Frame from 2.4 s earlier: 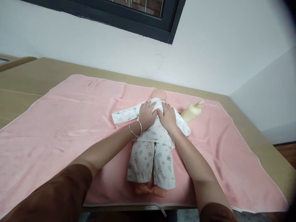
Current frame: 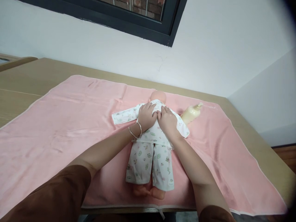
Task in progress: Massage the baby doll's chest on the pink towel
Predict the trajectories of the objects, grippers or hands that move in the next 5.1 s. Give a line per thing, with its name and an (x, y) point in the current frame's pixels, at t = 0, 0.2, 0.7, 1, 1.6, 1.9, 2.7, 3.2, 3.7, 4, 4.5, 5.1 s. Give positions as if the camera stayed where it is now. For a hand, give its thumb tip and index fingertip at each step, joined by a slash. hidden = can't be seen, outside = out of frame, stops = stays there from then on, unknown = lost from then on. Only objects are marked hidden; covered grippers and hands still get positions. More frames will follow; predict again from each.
left hand: (155, 112)/(156, 105) (154, 112)/(156, 104) (155, 112)/(156, 106) (155, 112)/(156, 109) (155, 112)/(156, 110) (155, 112)/(155, 106) (154, 112)/(155, 111) (154, 112)/(153, 107) (154, 112)/(154, 104) (154, 112)/(155, 104) (153, 112)/(156, 111) (154, 113)/(156, 111)
right hand: (158, 111)/(161, 106) (158, 112)/(161, 105) (158, 111)/(161, 104) (159, 112)/(160, 109) (160, 112)/(160, 110) (160, 112)/(162, 105) (161, 112)/(162, 113) (160, 112)/(163, 106) (160, 112)/(162, 105) (160, 112)/(161, 104) (161, 113)/(160, 110) (162, 113)/(161, 109)

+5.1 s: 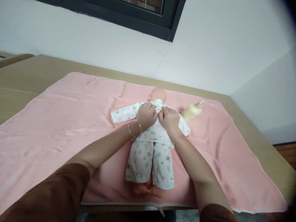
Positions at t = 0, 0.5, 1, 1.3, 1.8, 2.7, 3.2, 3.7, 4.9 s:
left hand: (154, 111)/(156, 109) (154, 110)/(157, 107) (153, 110)/(154, 108) (154, 110)/(153, 101) (153, 108)/(150, 96) (159, 116)/(162, 107) (193, 101)/(196, 104) (182, 99)/(189, 101) (164, 104)/(175, 101)
right hand: (162, 111)/(161, 107) (163, 111)/(159, 106) (163, 110)/(163, 106) (162, 109)/(164, 99) (157, 111)/(156, 103) (199, 101)/(201, 87) (205, 111)/(207, 99) (197, 107)/(193, 109) (198, 102)/(196, 104)

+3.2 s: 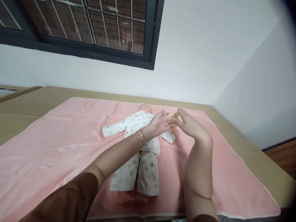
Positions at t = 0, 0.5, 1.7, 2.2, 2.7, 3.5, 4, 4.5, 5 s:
left hand: (165, 111)/(171, 114) (160, 111)/(168, 113) (138, 115)/(147, 113) (148, 113)/(167, 118) (130, 102)/(153, 104) (121, 97)/(138, 97) (126, 100)/(140, 99) (129, 106)/(141, 101) (148, 123)/(156, 111)
right hand: (175, 118)/(178, 109) (172, 116)/(172, 118) (172, 112)/(174, 114) (145, 118)/(147, 99) (115, 138)/(123, 108) (112, 142)/(116, 121) (117, 142)/(117, 122) (112, 145)/(122, 115) (127, 134)/(133, 105)

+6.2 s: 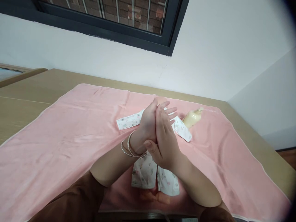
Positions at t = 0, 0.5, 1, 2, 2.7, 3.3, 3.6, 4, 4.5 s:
left hand: (158, 97)/(172, 100) (150, 89)/(161, 93) (152, 102)/(156, 102) (152, 106)/(156, 107) (153, 106)/(157, 108) (155, 112)/(159, 108) (158, 113)/(157, 109) (157, 114)/(158, 110) (159, 114)/(159, 112)
right hand: (144, 140)/(159, 106) (147, 128)/(148, 109) (163, 115)/(157, 108) (159, 113)/(165, 109) (157, 117)/(162, 109) (162, 112)/(165, 112) (161, 113)/(165, 114) (161, 113)/(165, 113) (163, 114)/(163, 113)

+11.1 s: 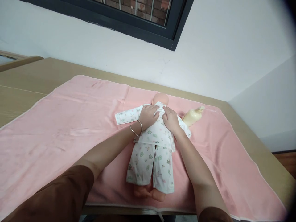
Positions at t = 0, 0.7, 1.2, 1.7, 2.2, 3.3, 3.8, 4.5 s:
left hand: (158, 112)/(160, 108) (156, 112)/(154, 116) (156, 113)/(156, 114) (157, 113)/(158, 106) (157, 113)/(157, 104) (156, 113)/(157, 113) (157, 113)/(157, 114) (156, 113)/(156, 116)
right hand: (165, 114)/(162, 107) (163, 114)/(164, 115) (162, 114)/(165, 108) (161, 114)/(164, 106) (161, 114)/(165, 106) (164, 114)/(163, 111) (164, 115)/(163, 112) (164, 115)/(162, 115)

